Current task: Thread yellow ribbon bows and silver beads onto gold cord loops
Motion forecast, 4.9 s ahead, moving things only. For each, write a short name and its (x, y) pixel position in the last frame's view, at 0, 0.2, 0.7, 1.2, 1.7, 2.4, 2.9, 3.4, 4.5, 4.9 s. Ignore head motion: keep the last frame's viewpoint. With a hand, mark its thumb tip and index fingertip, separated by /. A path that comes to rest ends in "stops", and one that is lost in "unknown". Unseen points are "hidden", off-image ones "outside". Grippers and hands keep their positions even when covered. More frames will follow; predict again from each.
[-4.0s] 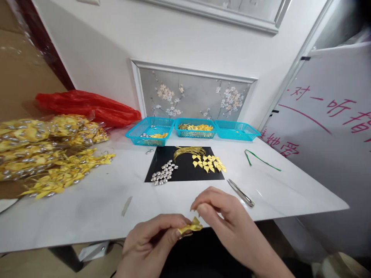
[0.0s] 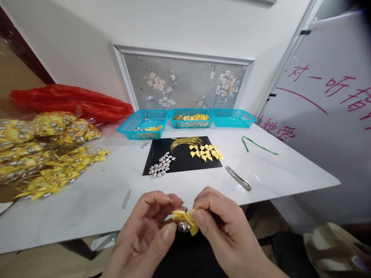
yellow ribbon bow with silver bead: (185, 220) (187, 229) (184, 225) (182, 221) (184, 223) (189, 233) (187, 232) (186, 219) (170, 210) (174, 209)
thin sewing needle with thread: hidden hidden (195, 204) (211, 181) (209, 177) (206, 173) (203, 188) hidden hidden hidden
left hand: (178, 224)/(172, 203) (190, 232)/(189, 227) unknown
right hand: (194, 212)/(194, 229) (192, 212)/(199, 233) (199, 195)/(196, 209) (219, 177)/(210, 172) (188, 215)/(193, 231) (214, 165)/(205, 169) (206, 181)/(198, 188) (189, 210)/(198, 232) (204, 181)/(196, 179) (184, 201)/(182, 205)

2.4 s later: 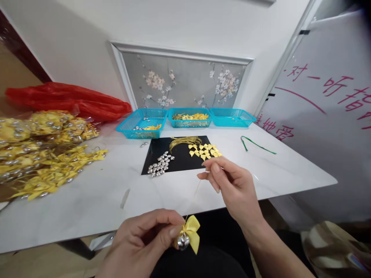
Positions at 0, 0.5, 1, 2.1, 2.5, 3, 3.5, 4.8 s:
yellow ribbon bow with silver bead: (187, 232) (186, 231) (185, 219) (169, 210) (172, 209) (181, 199) (181, 190) (189, 174)
thin sewing needle with thread: (205, 172) (201, 187) hidden hidden hidden hidden hidden hidden
left hand: (180, 223)/(182, 235) (177, 221)/(180, 234) (181, 224)/(178, 210) (176, 209)/(170, 194) (188, 209)/(182, 195) (133, 170)/(132, 170) (146, 168)/(147, 167) (184, 136)/(183, 132)
right hand: (213, 165)/(203, 168) (205, 180)/(197, 188) (187, 209)/(196, 231) (203, 180)/(195, 179) (183, 200)/(180, 204) (192, 192)/(189, 199) (189, 185)/(186, 190) unknown

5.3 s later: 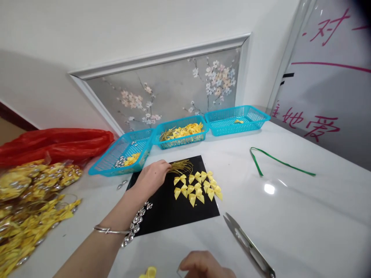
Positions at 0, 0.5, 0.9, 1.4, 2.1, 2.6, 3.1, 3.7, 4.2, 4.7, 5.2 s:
gold cord loop: hidden (150, 217) outside outside outside outside outside outside outside outside hidden
left hand: (174, 170)/(175, 164) (151, 189)/(152, 190) outside outside outside outside outside unknown

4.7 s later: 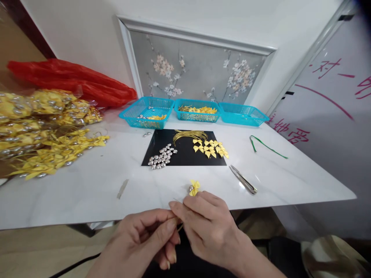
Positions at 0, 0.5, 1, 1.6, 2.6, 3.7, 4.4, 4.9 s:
yellow ribbon bow with silver bead: (194, 188) (194, 188) (194, 188) (194, 188) (194, 188) (197, 185) (192, 182) (195, 200)
gold cord loop: (180, 226) (185, 234) (184, 234) (183, 227) (190, 221) (214, 196) (222, 199) (198, 217)
thin sewing needle with thread: hidden hidden hidden (181, 203) hidden hidden hidden (205, 187)
left hand: (180, 218)/(177, 243) (179, 224)/(175, 246) (182, 223)/(176, 248) (174, 225)/(175, 219) (180, 214)/(180, 227) (192, 183)/(191, 178) (193, 171)/(188, 178) (184, 199)/(189, 196)
right hand: (184, 211)/(169, 206) (188, 219)/(171, 219) (189, 215)/(176, 225) (191, 215)/(183, 226) (194, 207)/(188, 222) (219, 188)/(217, 197) (225, 190)/(224, 201) (212, 206)/(200, 212)

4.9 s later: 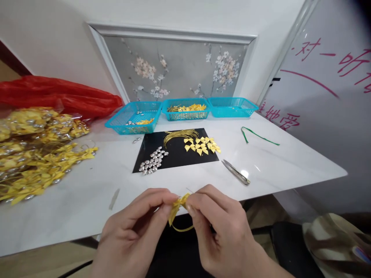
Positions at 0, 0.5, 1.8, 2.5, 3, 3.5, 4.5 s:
gold cord loop: (183, 222) (182, 228) (181, 222) (178, 218) (179, 220) (174, 223) (174, 219)
left hand: (169, 205)/(174, 202) (170, 216)/(172, 207) (168, 211)/(179, 214) (171, 206)/(174, 216) (172, 206)/(173, 218) (168, 208)/(171, 214) (167, 204)/(171, 212)
right hand: (196, 209)/(184, 217) (191, 212)/(179, 219) (192, 209)/(181, 220) (197, 193)/(191, 194) (183, 197)/(183, 205) (179, 209)/(180, 214) (177, 205)/(180, 211)

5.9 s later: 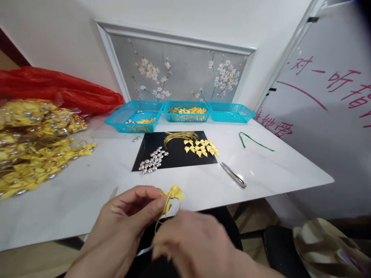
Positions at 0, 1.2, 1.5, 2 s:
gold cord loop: (165, 214) (183, 214) (184, 214) (186, 224)

